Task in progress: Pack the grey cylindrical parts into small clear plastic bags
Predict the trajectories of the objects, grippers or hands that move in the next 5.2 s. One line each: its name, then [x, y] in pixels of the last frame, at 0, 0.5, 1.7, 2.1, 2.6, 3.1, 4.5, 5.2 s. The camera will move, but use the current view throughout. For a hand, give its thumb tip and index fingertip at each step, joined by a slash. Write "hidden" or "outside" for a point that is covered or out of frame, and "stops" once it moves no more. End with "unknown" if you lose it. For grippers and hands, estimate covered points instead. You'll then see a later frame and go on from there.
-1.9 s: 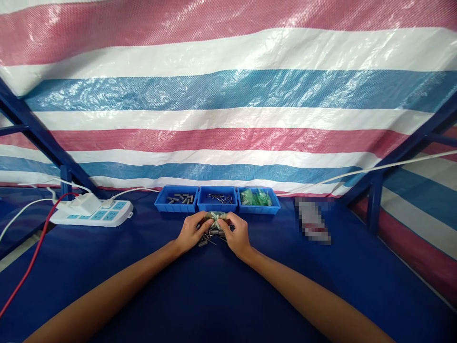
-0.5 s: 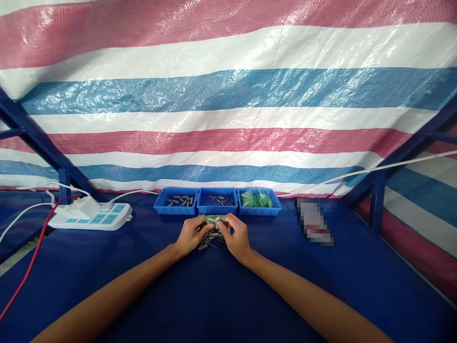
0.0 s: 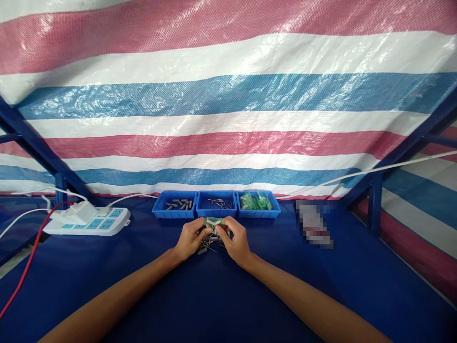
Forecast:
small clear greenish plastic bag of parts: [213, 223] [219, 207] [248, 200] [248, 200] [247, 201] [248, 200] hidden hidden
right hand: [219, 226]/[217, 230] [229, 207]/[228, 213] [253, 197]/[254, 201] [254, 195]/[251, 195] [251, 196]/[247, 196] [238, 232]/[238, 225] [227, 245]/[231, 243] [217, 231]/[217, 233]

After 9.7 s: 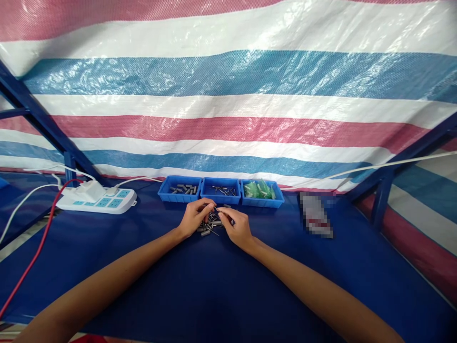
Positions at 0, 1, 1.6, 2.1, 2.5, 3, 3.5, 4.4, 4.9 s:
thin dark metal pin: [216, 208] [218, 208] [217, 207] [217, 208] [198, 248] [199, 252] [216, 214] [219, 208] [219, 208]
right hand: [222, 214]/[216, 209] [221, 212]/[220, 211] [222, 210]/[219, 209] [224, 211]/[218, 208] [225, 210]/[219, 207] [202, 250]/[201, 249] [218, 216]/[214, 219] [224, 209]/[221, 210] [224, 209]/[223, 216]

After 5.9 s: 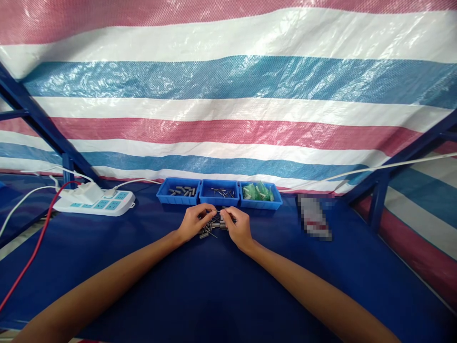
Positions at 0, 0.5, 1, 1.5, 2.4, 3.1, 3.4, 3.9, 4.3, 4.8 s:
right hand: [224, 211]/[222, 219] [224, 211]/[221, 215] [224, 212]/[220, 217] [223, 212]/[220, 218] [223, 212]/[219, 212] [223, 212]/[219, 212] [223, 212]/[219, 211] [224, 212]/[219, 209] [224, 211]/[222, 211] [224, 214]/[218, 212]

